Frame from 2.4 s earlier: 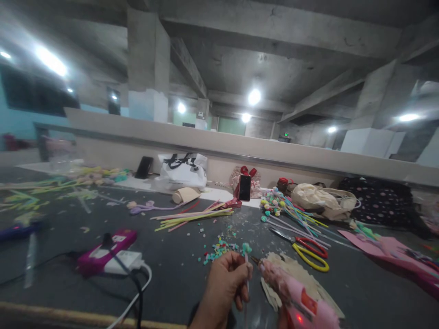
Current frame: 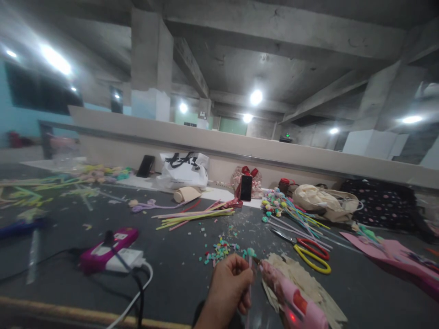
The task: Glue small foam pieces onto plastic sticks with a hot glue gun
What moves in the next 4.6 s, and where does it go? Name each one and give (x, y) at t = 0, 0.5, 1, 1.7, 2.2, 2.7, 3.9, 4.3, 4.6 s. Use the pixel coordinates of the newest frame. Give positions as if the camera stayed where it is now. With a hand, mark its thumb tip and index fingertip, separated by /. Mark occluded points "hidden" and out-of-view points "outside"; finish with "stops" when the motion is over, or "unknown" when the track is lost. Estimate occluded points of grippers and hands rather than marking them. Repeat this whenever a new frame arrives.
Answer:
pink hot glue gun: hidden hidden (291, 299) (292, 301) (290, 296) (289, 291) (274, 297) stops
lilac plastic stick with green foam flower: (250, 281) (249, 283) (249, 284) (248, 284) (241, 286) (226, 284) (209, 277) stops
left hand: (254, 272)/(250, 273) (254, 271)/(249, 273) (253, 272)/(249, 274) (252, 273)/(250, 275) (248, 259)/(242, 266) (232, 245)/(229, 254) (215, 234)/(212, 244) stops

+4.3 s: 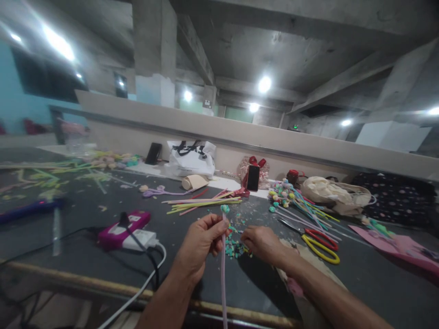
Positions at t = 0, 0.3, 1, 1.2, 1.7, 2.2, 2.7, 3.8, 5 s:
lilac plastic stick with green foam flower: (224, 260) (224, 259) (226, 261) (226, 261) (225, 261) (226, 262) (226, 261) (209, 262) (228, 260)
left hand: (229, 220)/(226, 229) (229, 220)/(227, 229) (232, 222)/(229, 231) (231, 222)/(229, 231) (232, 222)/(229, 229) (233, 224)/(230, 232) (233, 222)/(229, 230) (214, 217)/(210, 223) (234, 227)/(230, 237)
right hand: (247, 241)/(245, 244) (239, 232)/(239, 230) (245, 228)/(245, 229) (245, 226)/(245, 228) (253, 227)/(253, 229) (257, 222)/(257, 226) (255, 228)/(254, 228) (249, 239)/(243, 243) (238, 242)/(234, 242)

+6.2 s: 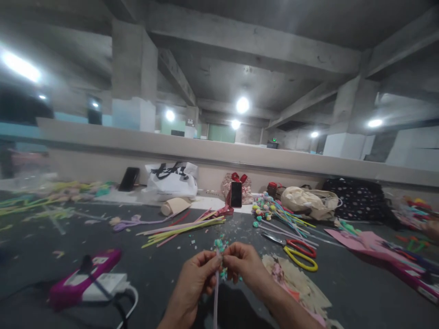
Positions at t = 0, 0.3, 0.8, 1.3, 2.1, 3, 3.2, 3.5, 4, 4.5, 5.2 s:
lilac plastic stick with green foam flower: (217, 287) (216, 281) (219, 278) (218, 297) (222, 302) (224, 312) (223, 318) outside outside outside outside
left hand: (223, 255)/(220, 265) (222, 255)/(218, 266) (223, 255)/(219, 270) (222, 256)/(221, 275) (231, 270)/(226, 286) (232, 271)/(232, 291) (234, 273)/(231, 294) (240, 287)/(233, 305) (244, 302)/(240, 320) (243, 307)/(239, 321) (243, 306)/(241, 322)
right hand: (222, 259)/(223, 262) (223, 260)/(222, 262) (225, 264)/(224, 266) (230, 263)/(227, 262) (232, 273)/(234, 279) (236, 276)/(235, 278) (241, 277)/(239, 285) (256, 273)/(257, 281) (250, 291)/(248, 295) (250, 294)/(247, 301) (249, 296)/(247, 304)

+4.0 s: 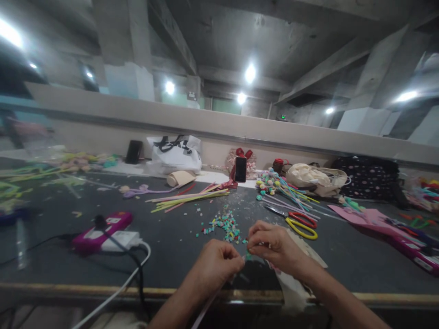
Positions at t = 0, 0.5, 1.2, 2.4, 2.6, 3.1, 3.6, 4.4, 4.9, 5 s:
lilac plastic stick with green foam flower: (208, 305) (206, 309) (204, 309) (226, 275) (225, 275) (226, 275) (231, 265) (230, 270) (222, 275) (226, 274)
left hand: (245, 261)/(241, 274) (244, 264)/(240, 274) (244, 264)/(242, 275) (245, 249)/(239, 263) (245, 250)/(236, 263) (246, 250)/(240, 263) (241, 240)/(241, 254) (243, 245)/(243, 261) (240, 240)/(239, 252) (245, 243)/(243, 257)
right hand: (251, 252)/(250, 255) (251, 255)/(248, 260) (251, 256)/(248, 262) (246, 263)/(238, 237) (244, 256)/(239, 246) (242, 255)/(238, 248) (256, 247)/(250, 227) (249, 236)/(238, 236) (300, 242)/(294, 241) (302, 259)/(299, 259)

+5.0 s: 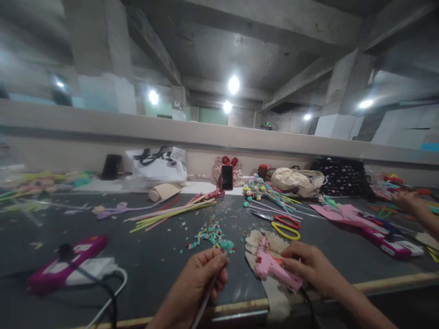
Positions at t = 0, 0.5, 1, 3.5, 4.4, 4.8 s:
pink hot glue gun: (272, 265) (273, 258) (302, 226) hidden (260, 270) (266, 271)
lilac plastic stick with green foam flower: (209, 290) (243, 269) (246, 269) (219, 282) stops
left hand: (228, 254)/(227, 269) (252, 230)/(251, 237) (258, 236)/(257, 239) (225, 255)/(225, 277) stops
right hand: (285, 262)/(283, 262) (285, 275)/(275, 254) (308, 236)/(300, 229) unknown

